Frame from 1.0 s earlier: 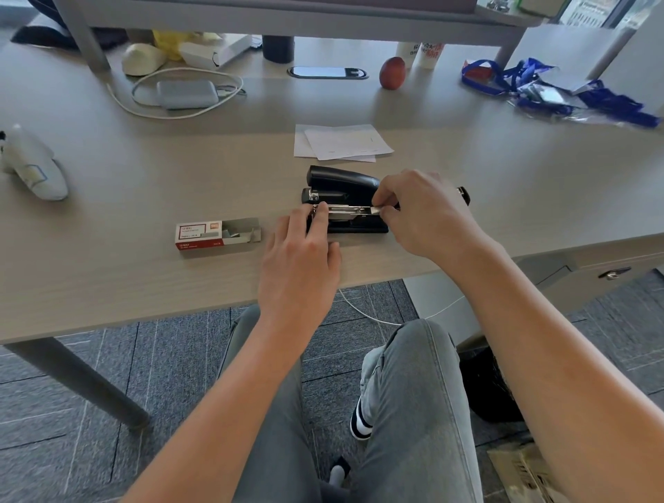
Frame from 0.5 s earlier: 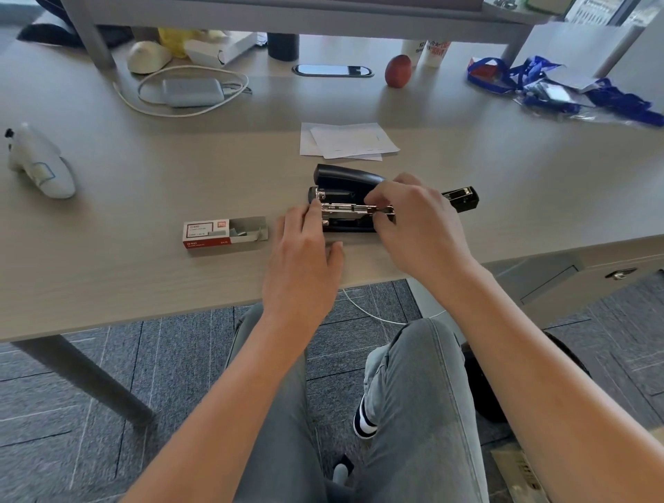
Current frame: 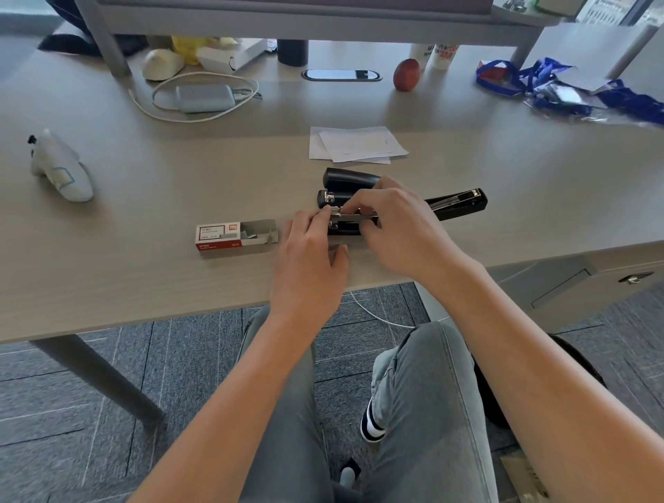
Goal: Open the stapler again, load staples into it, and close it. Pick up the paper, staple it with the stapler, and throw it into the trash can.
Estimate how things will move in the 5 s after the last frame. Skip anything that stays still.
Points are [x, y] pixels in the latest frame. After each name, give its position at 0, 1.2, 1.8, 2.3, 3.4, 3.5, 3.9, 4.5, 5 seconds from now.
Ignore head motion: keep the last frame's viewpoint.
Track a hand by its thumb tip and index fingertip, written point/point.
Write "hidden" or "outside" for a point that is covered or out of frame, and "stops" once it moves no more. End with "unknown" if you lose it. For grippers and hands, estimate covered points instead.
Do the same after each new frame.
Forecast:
black stapler: [363, 223] [366, 213] [382, 214] [420, 211] [472, 225] [477, 231] [467, 251] [461, 249] [446, 237]
black stapler: [351, 184] [351, 184] [363, 178] [373, 180] stops
white sheet of paper: [362, 143] [362, 143] [362, 143] [377, 137] [455, 130] [451, 150] [472, 161] [477, 173] [449, 160]
left hand: [338, 243]/[324, 205] [351, 244]/[331, 182] [355, 196]/[339, 164] [356, 158]/[358, 141] [409, 130]/[427, 118] [408, 142]/[432, 130] [426, 152]/[451, 142] [434, 172]/[431, 177] [409, 167]/[416, 168]
right hand: [368, 218]/[340, 208] [371, 217]/[367, 187] [391, 220]/[392, 198] [424, 207]/[432, 192] [508, 177]/[466, 222] [508, 191]/[471, 221] [489, 214]/[460, 236] [484, 215]/[455, 233] [467, 198]/[433, 226]

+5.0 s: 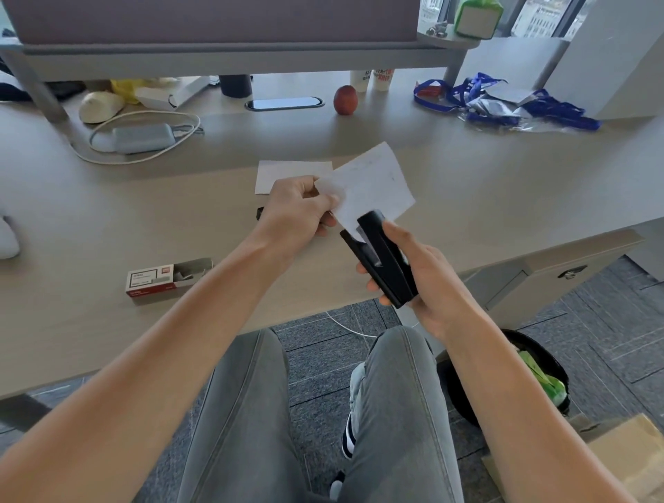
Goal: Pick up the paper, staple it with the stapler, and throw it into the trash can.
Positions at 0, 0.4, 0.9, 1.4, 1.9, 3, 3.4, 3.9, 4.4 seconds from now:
black stapler: [382, 258] [335, 250] [332, 238] [332, 238] [332, 238] [332, 238] [332, 238] hidden hidden
white sheet of paper: [366, 190] [318, 161] [326, 175] [372, 199] [385, 218] [658, 372] [663, 426] [572, 390] [523, 372]
left hand: [332, 198]/[340, 198] [270, 176]/[283, 169] [278, 182]/[290, 170] [296, 184]/[321, 191] [335, 195]/[347, 200] [592, 345]/[599, 327] [595, 383]/[614, 375] [540, 418]/[515, 391] [535, 414]/[502, 399]
right hand: [382, 226]/[360, 252] [329, 260]/[329, 252] [359, 207]/[398, 163] [405, 194]/[402, 196] [427, 204]/[416, 201] outside outside [582, 427]/[587, 424] [544, 396]/[544, 406]

